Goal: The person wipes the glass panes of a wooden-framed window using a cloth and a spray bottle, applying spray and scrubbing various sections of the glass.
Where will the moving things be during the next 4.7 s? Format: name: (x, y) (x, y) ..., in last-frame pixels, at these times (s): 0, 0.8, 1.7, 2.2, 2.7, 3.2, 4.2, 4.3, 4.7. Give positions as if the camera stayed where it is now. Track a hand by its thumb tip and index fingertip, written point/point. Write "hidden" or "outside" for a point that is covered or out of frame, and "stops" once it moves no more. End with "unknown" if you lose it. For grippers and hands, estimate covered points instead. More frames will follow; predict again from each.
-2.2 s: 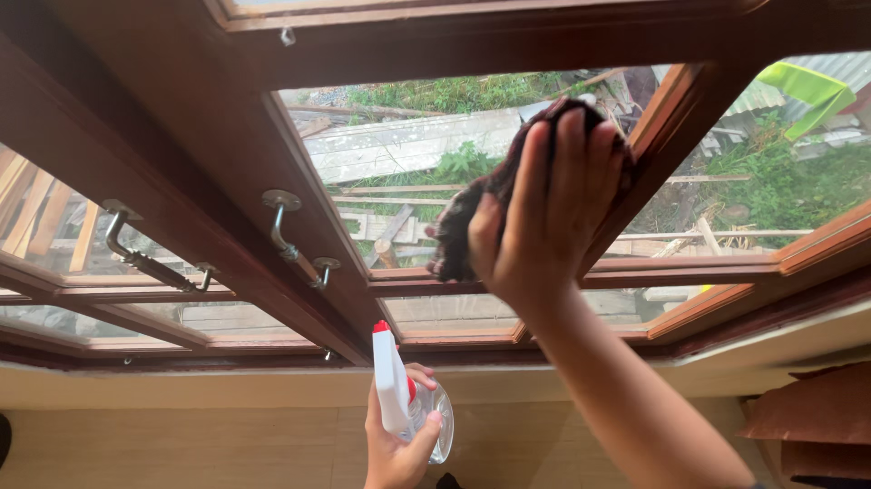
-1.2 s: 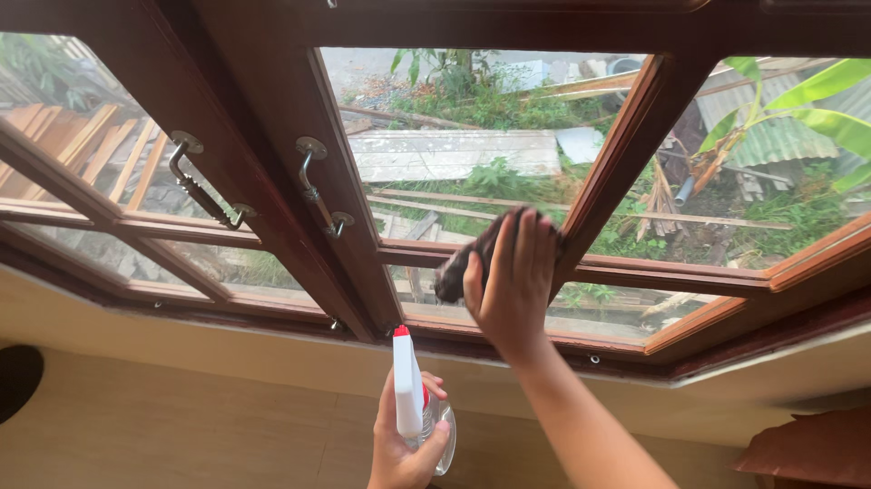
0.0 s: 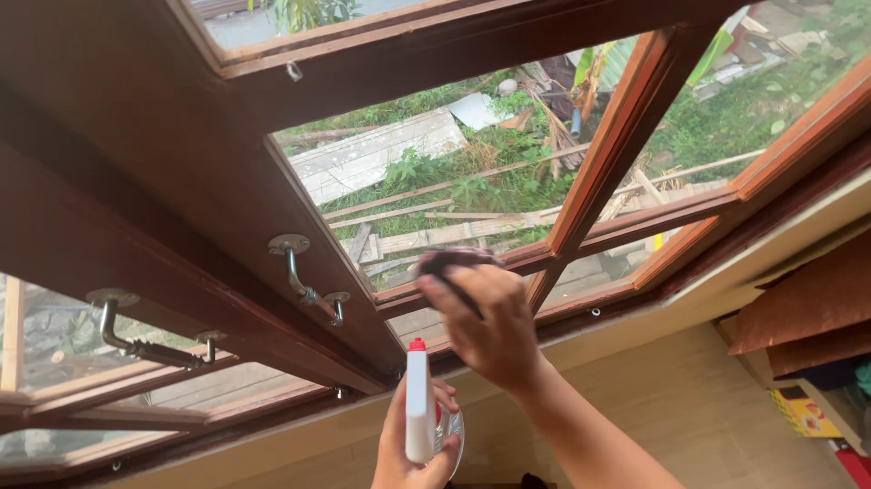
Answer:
dark striped cloth: (459, 274) (579, 367) (592, 357) (506, 271) (489, 285) (497, 289) (501, 265) (492, 265) (487, 267)
clear spray bottle with white and red trigger: (429, 413) (445, 390) (522, 379) (436, 405) (416, 400) (419, 397) (424, 394) stops
left hand: (452, 437)/(427, 363) (467, 403)/(433, 330) (542, 388)/(507, 316) (454, 414)/(420, 352) (436, 412)/(410, 346) (437, 410)/(414, 343) (443, 404)/(411, 341) stops
right hand: (446, 304)/(432, 285) (611, 343)/(620, 313) (600, 349)/(621, 322) (511, 261)/(525, 228) (505, 272)/(527, 243) (506, 278)/(530, 248) (504, 257)/(514, 232) (495, 260)/(507, 237) (493, 257)/(507, 233)

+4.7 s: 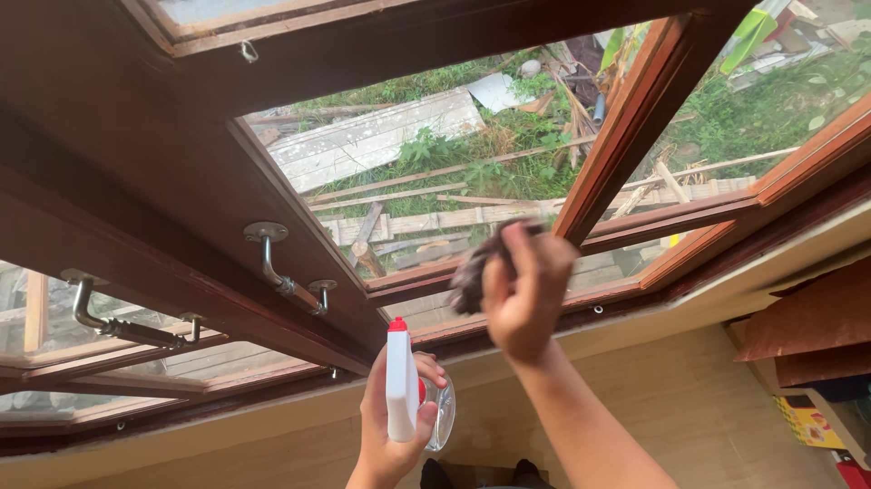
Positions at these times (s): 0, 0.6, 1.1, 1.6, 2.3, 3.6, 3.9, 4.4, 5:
dark striped cloth: (490, 264) (505, 263) (482, 262) (443, 275) (387, 284) (487, 269) (470, 269) (475, 268) (467, 254)
clear spray bottle with white and red trigger: (416, 390) (402, 392) (389, 398) (386, 401) (394, 413) (472, 314) (500, 296) (587, 343) (618, 374)
left hand: (436, 400)/(403, 334) (422, 402)/(393, 337) (410, 409)/(382, 344) (407, 410)/(376, 347) (415, 422)/(377, 357) (496, 316)/(432, 272) (509, 307)/(466, 259) (498, 304)/(475, 260) (529, 283)/(503, 241)
right hand: (498, 253)/(513, 229) (507, 259)/(525, 230) (493, 244)/(508, 217) (452, 259)/(461, 238) (394, 280)/(368, 259) (503, 391)/(519, 291) (475, 336)/(485, 270) (591, 334)/(583, 291) (638, 361)/(622, 324)

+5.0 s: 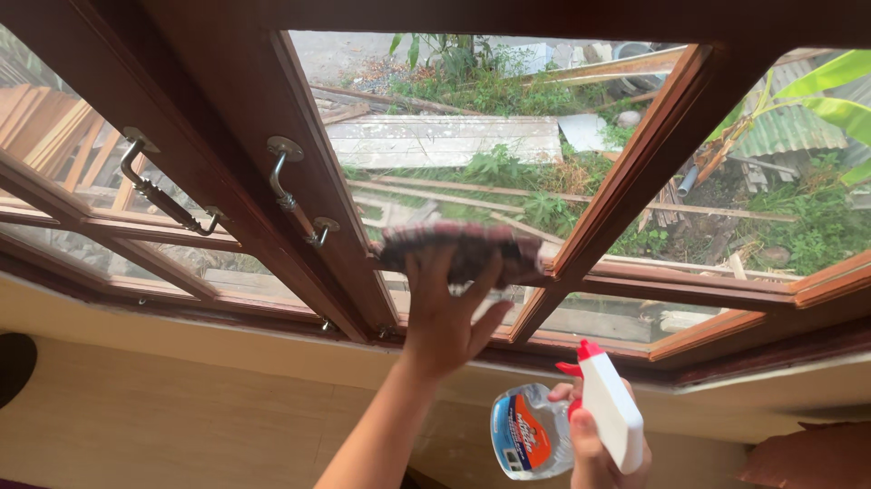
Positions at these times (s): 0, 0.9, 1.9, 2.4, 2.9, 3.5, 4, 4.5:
dark striped cloth: (463, 255) (484, 160) (496, 258) (443, 178) (448, 152) (479, 171) (491, 253) (504, 239)
clear spray bottle with white and red trigger: (562, 417) (581, 421) (578, 417) (562, 417) (576, 404) (595, 408) (602, 406) (583, 410)
left hand: (510, 302)/(499, 255) (581, 266)/(541, 160) (559, 306)/(542, 247) (514, 245)/(487, 169) (527, 231)/(499, 153) (537, 224)/(540, 176) (534, 290)/(546, 255) (531, 277)/(565, 235)
right hand: (584, 411)/(586, 374) (605, 414)/(601, 385) (602, 409)/(603, 376) (581, 409)/(576, 378) (599, 388)/(594, 343) (622, 398)/(607, 353) (642, 397)/(625, 343) (615, 399)/(600, 350)

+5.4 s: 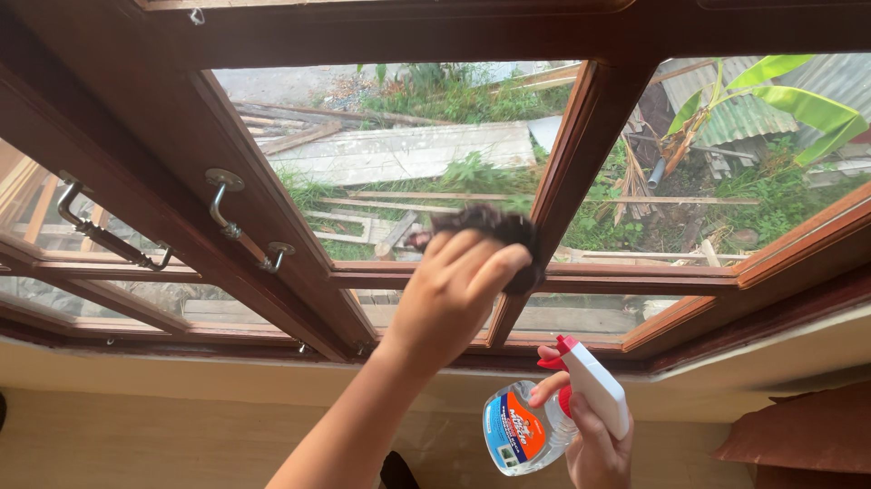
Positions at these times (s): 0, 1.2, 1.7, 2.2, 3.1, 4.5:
dark striped cloth: (483, 244) (441, 278) (449, 283) (367, 261) (429, 271) (445, 245)
clear spray bottle with white and red trigger: (550, 413) (545, 421) (536, 430) (530, 423) (552, 421) (537, 425)
left hand: (502, 277)/(520, 255) (451, 306)/(469, 274) (469, 311)/(481, 276) (384, 281)/(365, 243) (432, 299)/(433, 259) (453, 265)/(474, 237)
right hand: (577, 395)/(563, 351) (569, 402)/(554, 361) (557, 412)/(545, 368) (549, 404)/(534, 364) (574, 402)/(563, 359) (553, 406)/(541, 365)

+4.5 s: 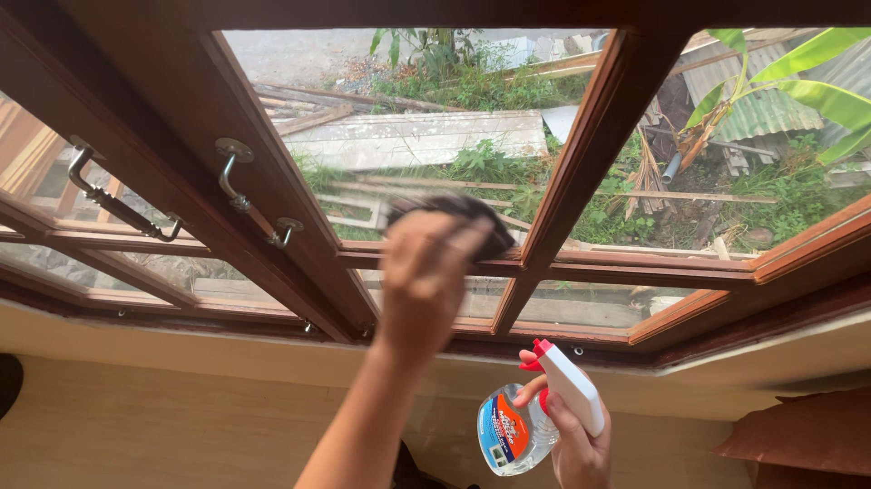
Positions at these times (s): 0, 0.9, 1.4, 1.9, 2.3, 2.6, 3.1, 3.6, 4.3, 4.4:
dark striped cloth: (452, 228) (482, 235) (375, 250) (487, 261) (420, 258) (483, 263) (365, 255) (491, 262) (425, 200) (431, 237)
left hand: (459, 249)/(481, 221) (487, 257)/(512, 219) (374, 268)/(384, 234) (503, 286)/(522, 247) (435, 281)/(446, 246) (502, 288)/(514, 249) (371, 276)/(380, 240) (500, 281)/(515, 243) (422, 230)/(435, 192) (428, 251)/(437, 219)
right hand: (553, 396)/(543, 355) (559, 402)/(551, 359) (556, 403)/(544, 364) (538, 403)/(531, 362) (534, 403)/(526, 362) (537, 406)/(530, 362) (535, 399)/(526, 360) (537, 401)/(530, 360) (549, 400)/(539, 361) (550, 396)/(541, 360)

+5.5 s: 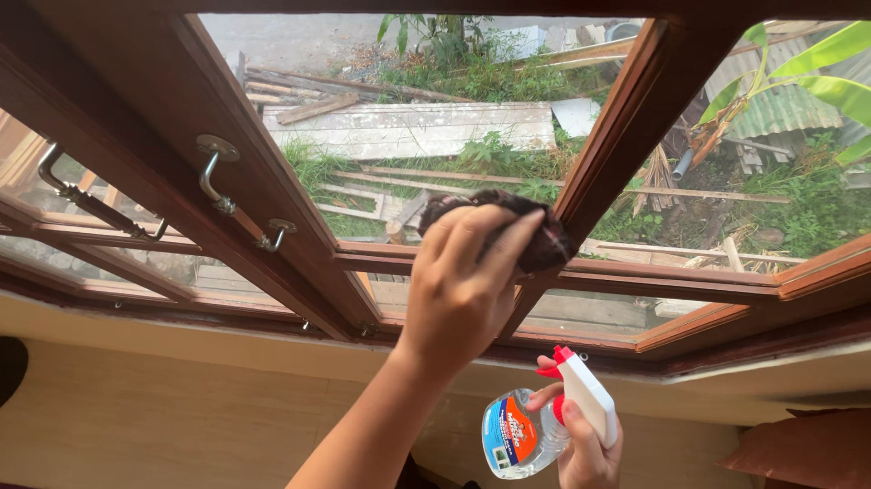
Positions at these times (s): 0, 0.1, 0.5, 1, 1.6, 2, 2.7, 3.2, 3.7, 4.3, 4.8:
dark striped cloth: (501, 231) (503, 243) (487, 273) (482, 276) (366, 257) (450, 234) (470, 208) (491, 105) (397, 196) (417, 228) (407, 248)
clear spray bottle with white and red trigger: (546, 420) (545, 420) (543, 424) (554, 432) (524, 425) (512, 423) (522, 419) (532, 419) (537, 414) (509, 394) (483, 395)
left hand: (506, 255)/(532, 213) (511, 267)/(539, 226) (509, 297)/(524, 261) (510, 302)/(522, 266) (380, 277)/(387, 243) (468, 257)/(482, 225) (487, 237)/(513, 190) (510, 159)/(528, 112) (421, 202)/(418, 170) (434, 245)/(446, 208) (427, 261)/(442, 230)
right hand: (571, 404)/(562, 363) (571, 405)/(562, 363) (564, 410)/(557, 364) (578, 419)/(572, 376) (545, 409)/(535, 370) (528, 411)/(520, 364) (542, 404)/(536, 359) (555, 404)/(546, 360) (560, 402)/(550, 360) (529, 383)/(526, 340) (502, 384)/(505, 341)

